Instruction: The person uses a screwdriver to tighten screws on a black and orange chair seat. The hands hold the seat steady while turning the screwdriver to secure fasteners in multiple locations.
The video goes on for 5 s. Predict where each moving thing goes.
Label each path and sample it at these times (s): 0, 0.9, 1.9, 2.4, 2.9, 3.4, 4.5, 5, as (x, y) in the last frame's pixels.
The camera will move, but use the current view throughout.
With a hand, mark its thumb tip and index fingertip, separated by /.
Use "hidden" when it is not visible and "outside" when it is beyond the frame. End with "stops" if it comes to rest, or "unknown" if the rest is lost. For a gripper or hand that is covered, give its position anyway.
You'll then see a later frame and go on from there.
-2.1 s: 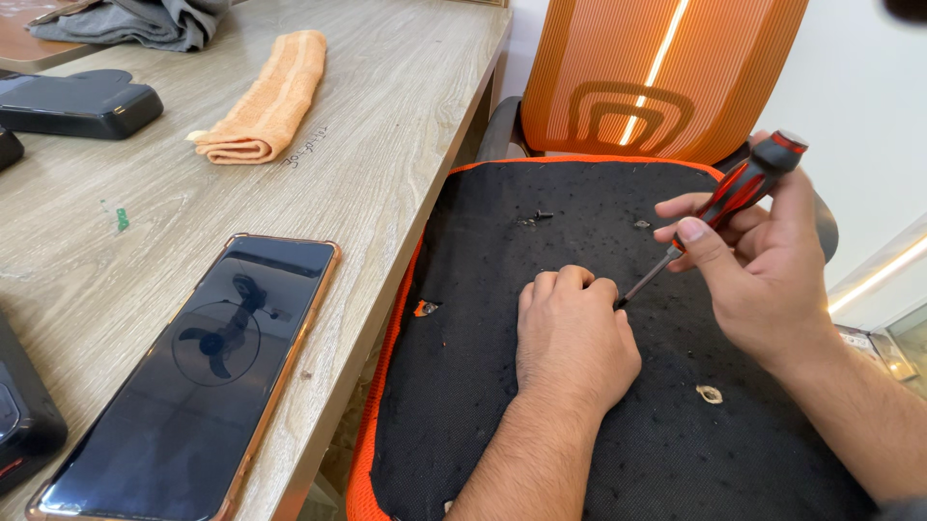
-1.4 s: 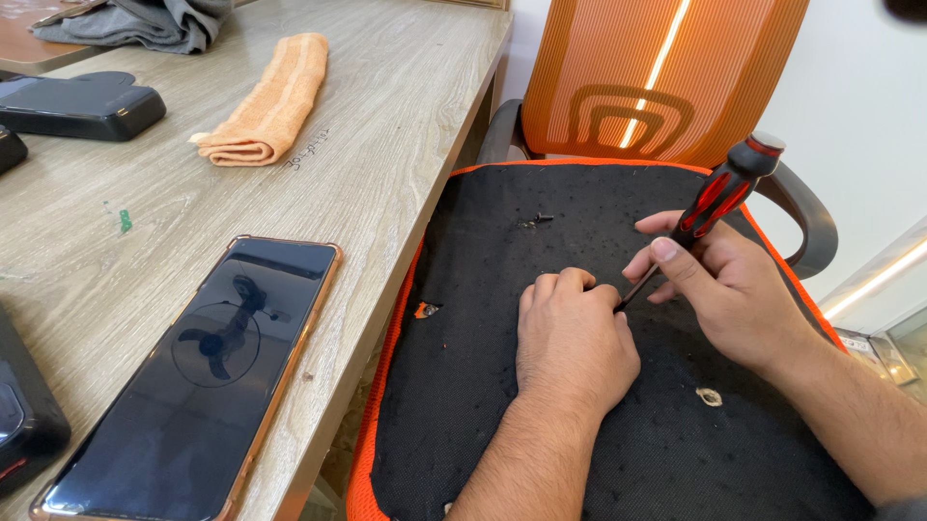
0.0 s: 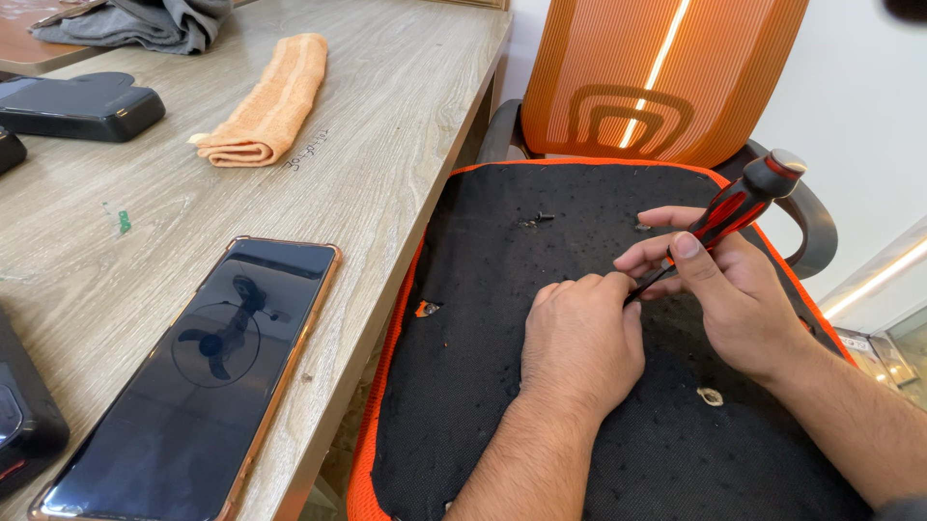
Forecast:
red and black screwdriver: (720, 221) (736, 216) (734, 217) (704, 220) (703, 211) (691, 210) (688, 212) (787, 196)
left hand: (638, 308)/(630, 295) (626, 305)/(626, 293) (629, 311)/(620, 298) (627, 313)/(617, 300) (627, 318)/(618, 311) (632, 317)/(596, 253) (626, 324)/(604, 287) (623, 321)/(606, 300)
right hand: (685, 234)/(646, 220) (689, 235)/(669, 229) (693, 238)/(670, 234) (669, 251)/(643, 253) (669, 241)/(646, 249) (663, 244)/(637, 251) (661, 245)/(637, 255) (739, 218)/(703, 218)

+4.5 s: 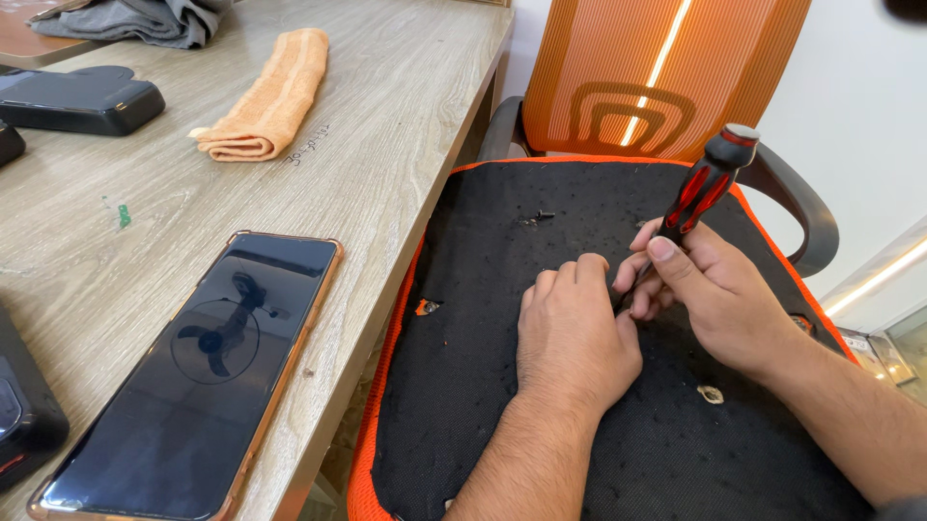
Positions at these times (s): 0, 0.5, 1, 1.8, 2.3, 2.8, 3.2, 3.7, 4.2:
red and black screwdriver: (690, 208) (790, 191) (737, 199) (709, 212) (705, 211) (779, 200) (772, 203) (711, 215) (701, 216)
left hand: (626, 320)/(604, 284) (623, 318)/(606, 297) (633, 322)/(597, 280) (623, 310)/(602, 285) (628, 322)/(590, 272) (620, 313)/(603, 294) (616, 310)/(604, 300) stops
right hand: (662, 242)/(637, 252) (741, 214)/(705, 214) (698, 223)/(671, 231) (674, 235)/(662, 236) (667, 235)/(652, 243) (726, 214)/(698, 222) (712, 223)/(682, 234) (672, 240)/(649, 246) (664, 247)/(644, 253)

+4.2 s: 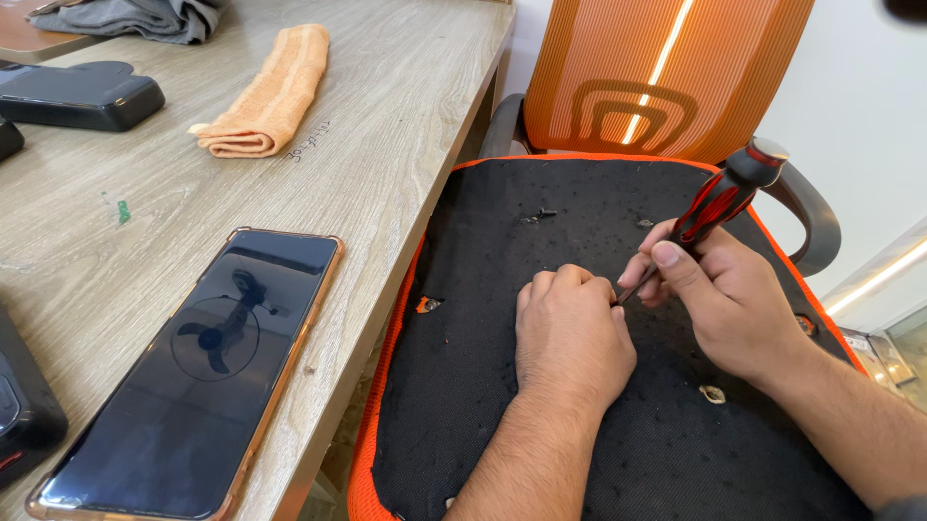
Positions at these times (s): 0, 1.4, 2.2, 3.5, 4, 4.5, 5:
red and black screwdriver: (705, 216) (744, 211) (697, 218) (759, 202) (701, 221) (697, 213) (679, 237)
left hand: (620, 314)/(610, 302) (628, 321)/(599, 287) (628, 322)/(601, 291) (628, 317)/(605, 300) (630, 321)/(608, 298) (631, 321)/(608, 299) (621, 317)/(592, 266)
right hand: (667, 247)/(647, 253) (699, 236)/(668, 236) (664, 251)/(642, 252) (705, 231)/(694, 215) (665, 257)/(648, 249) (657, 262)/(649, 247) (626, 286)/(617, 290)

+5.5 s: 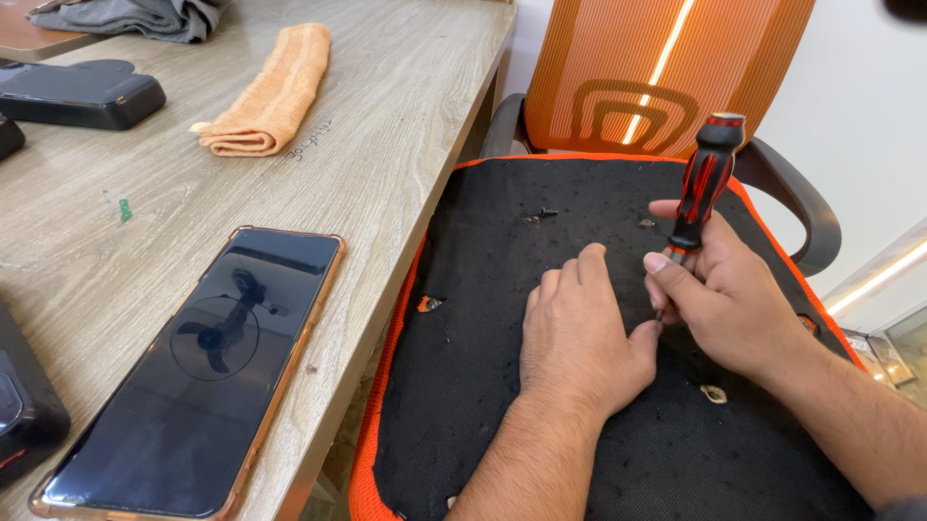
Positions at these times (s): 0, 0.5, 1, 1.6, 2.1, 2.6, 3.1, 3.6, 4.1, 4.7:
red and black screwdriver: (694, 214) (614, 257) (743, 179) (859, 191) (841, 215) (845, 227) (862, 244) (859, 241) (854, 240) (851, 238)
left hand: (648, 337)/(593, 255) (647, 338)/(603, 248) (650, 333)/(593, 246) (643, 330)/(599, 261) (639, 332)/(610, 287) stops
right hand: (656, 262)/(654, 217) (630, 285)/(633, 236) (738, 199)/(768, 152) (852, 162)/(832, 169) (889, 159)/(811, 223) (903, 194)/(827, 200) outside/(860, 219) outside/(846, 243) outside/(844, 241) outside/(836, 240)

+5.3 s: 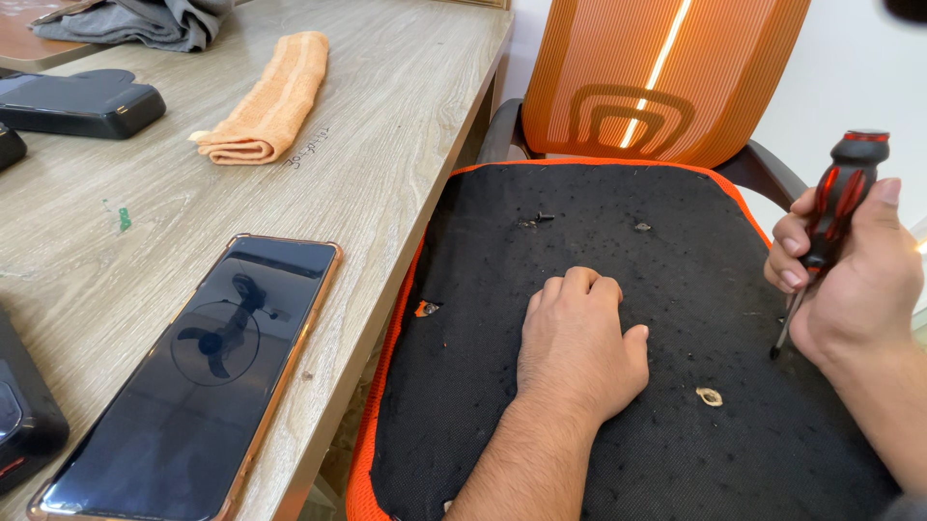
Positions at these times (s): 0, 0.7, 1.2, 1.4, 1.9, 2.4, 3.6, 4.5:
red and black screwdriver: (826, 236) (815, 247) (667, 272) (626, 265) (577, 264) (597, 258) (661, 240) (657, 234)
left hand: (637, 336)/(612, 298) (651, 336)/(630, 302) (686, 322)/(664, 284) (654, 275)/(624, 274) (584, 236)/(576, 258) (635, 253)/(603, 273) (710, 225)/(651, 198) (690, 261)/(647, 273)
right hand: (905, 182)/(806, 220) (873, 208)/(820, 213) (681, 283)/(644, 238) (665, 288)/(611, 251) (611, 326)/(593, 258) (615, 333)/(595, 273) (649, 310)/(637, 261) (645, 311)/(626, 309)

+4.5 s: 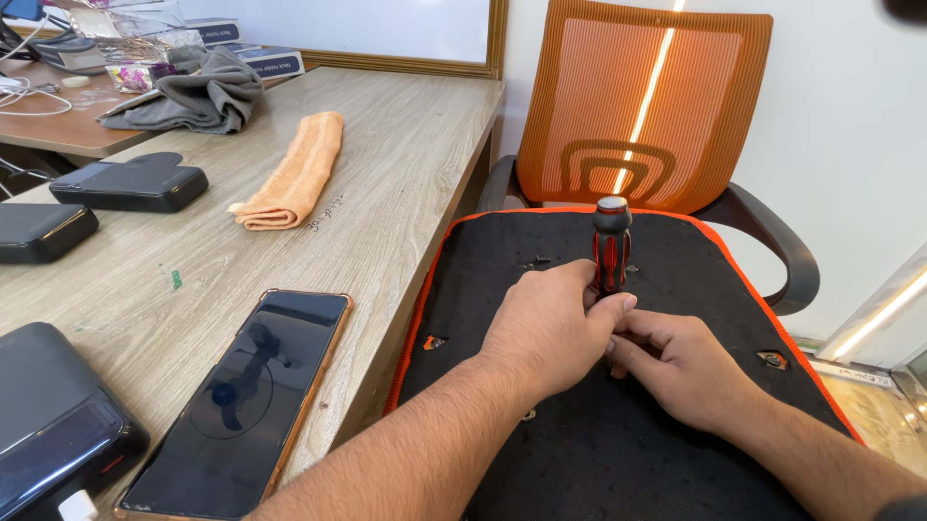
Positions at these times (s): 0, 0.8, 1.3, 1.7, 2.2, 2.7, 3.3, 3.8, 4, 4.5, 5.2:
red and black screwdriver: (610, 278) (616, 288) (617, 284) (622, 284) (644, 284) (631, 283) (652, 289) (646, 284) (643, 283) (632, 283) (653, 283)
left hand: (627, 302)/(599, 312) (644, 311)/(603, 322) (641, 305)/(595, 336) (646, 310)/(596, 335) (638, 329)/(602, 325) (628, 329)/(604, 327) (648, 336)/(614, 335) (646, 315)/(616, 325) (643, 315)/(610, 327) (644, 316)/(601, 322) (652, 312)/(616, 302)
right hand: (610, 343)/(596, 341) (611, 346)/(611, 341) (619, 344)/(608, 334) (621, 342)/(612, 345) (625, 345)/(608, 318) (625, 348)/(607, 334) (627, 347)/(631, 349) (621, 344)/(613, 340) (623, 349)/(610, 350) (614, 348)/(614, 350) (644, 326)/(632, 328)

